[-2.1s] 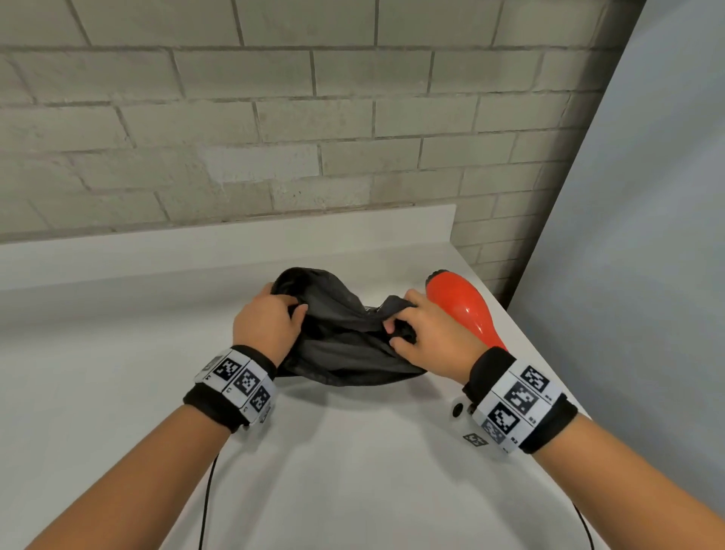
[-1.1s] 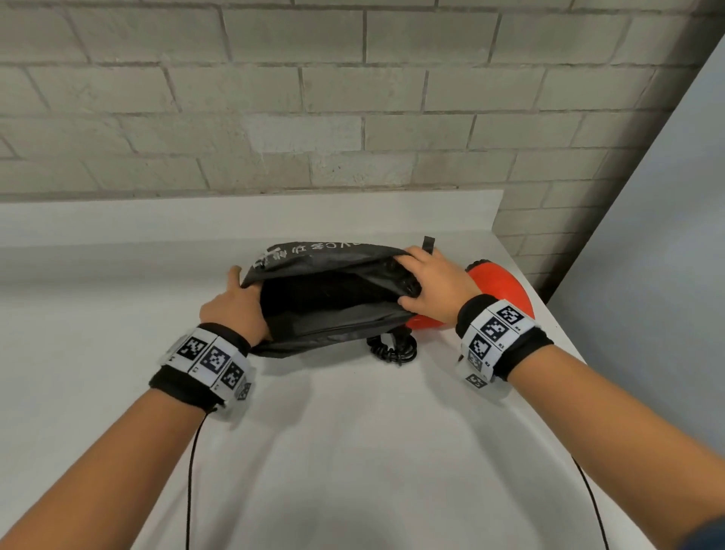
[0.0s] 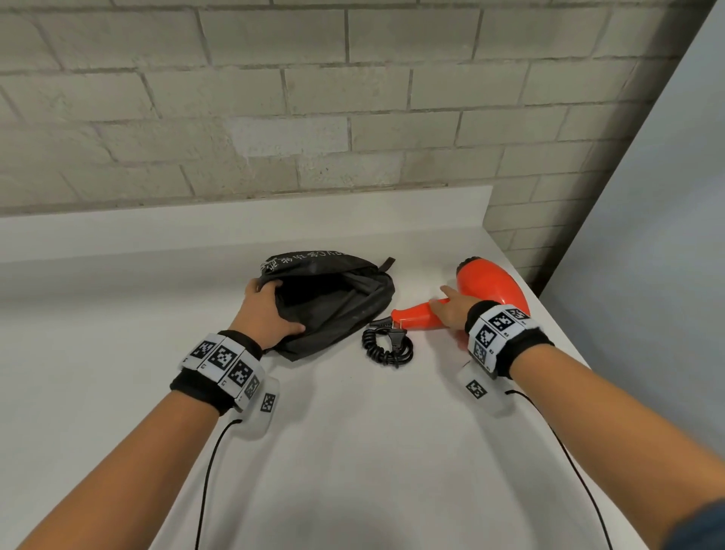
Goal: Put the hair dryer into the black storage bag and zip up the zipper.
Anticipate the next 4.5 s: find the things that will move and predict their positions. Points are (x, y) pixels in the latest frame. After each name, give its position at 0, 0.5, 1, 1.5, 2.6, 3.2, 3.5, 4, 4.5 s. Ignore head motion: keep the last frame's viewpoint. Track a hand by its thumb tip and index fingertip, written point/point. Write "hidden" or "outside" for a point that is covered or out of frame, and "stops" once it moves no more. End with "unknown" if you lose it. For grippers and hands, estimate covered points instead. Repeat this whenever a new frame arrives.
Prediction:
black storage bag: (326, 302) (337, 303) (373, 337) (372, 336) (371, 316) (400, 308) (402, 306) (406, 276) (407, 280)
red hair dryer with coiled cord: (489, 290) (502, 270) (529, 222) (527, 230) (389, 257) (385, 265) (377, 262) (346, 236) (334, 240)
left hand: (304, 327)/(279, 280) (311, 342)/(296, 277) (313, 363)/(336, 305) (325, 331)/(336, 289) (316, 277)/(343, 226) (370, 255)/(392, 239) (391, 272)/(379, 241) (364, 259)/(348, 232) (356, 265)/(344, 224)
right hand: (442, 317)/(453, 291) (434, 286)/(449, 281) (444, 229)/(463, 210) (436, 270)/(452, 245) (419, 314)/(394, 315) (405, 330)/(380, 309) (417, 337)/(396, 294) (466, 294)/(480, 294) (489, 234)/(491, 203)

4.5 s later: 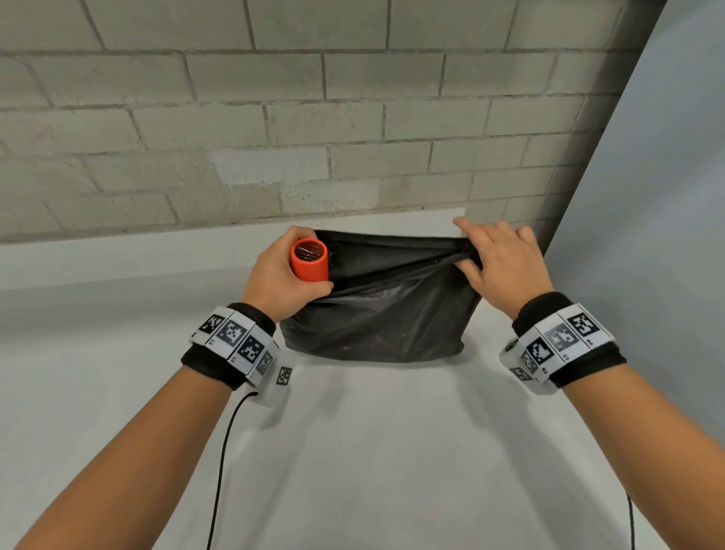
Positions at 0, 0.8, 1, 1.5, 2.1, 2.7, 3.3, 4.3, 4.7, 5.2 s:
black storage bag: (383, 298) (387, 295) (395, 297) (389, 305) (386, 300) (371, 312) (369, 318) (386, 314) (396, 313) (409, 304)
left hand: (334, 285)/(321, 247) (302, 237)/(311, 241) (308, 237)/(314, 249) (312, 241)/(319, 250) (307, 253)/(313, 253) (303, 268)/(299, 254) (308, 270)/(301, 269) (297, 254)/(295, 263) (306, 259)/(308, 257) (293, 276)/(311, 259)
right hand: (457, 253)/(458, 225) (496, 229)/(499, 222) (516, 235)/(514, 229) (492, 269)/(481, 226) (456, 224)/(446, 221) (318, 256)/(312, 250) (303, 264)/(304, 258) (474, 270)/(474, 274) (508, 268)/(507, 276) (515, 210)/(530, 207)

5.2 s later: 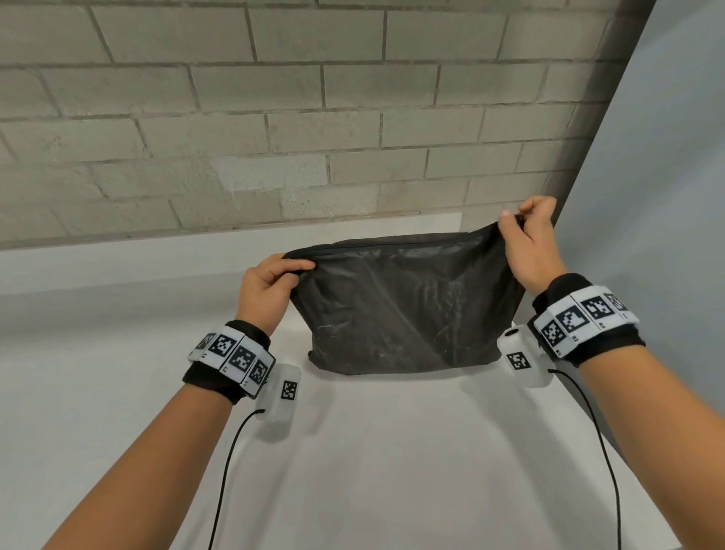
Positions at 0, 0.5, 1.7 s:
black storage bag: (406, 304) (411, 298) (310, 288)
left hand: (293, 278)/(310, 261) (318, 283)/(327, 255) (236, 268)/(244, 251)
right hand: (506, 213)/(521, 209) (523, 244)/(493, 254) (378, 241)/(364, 237)

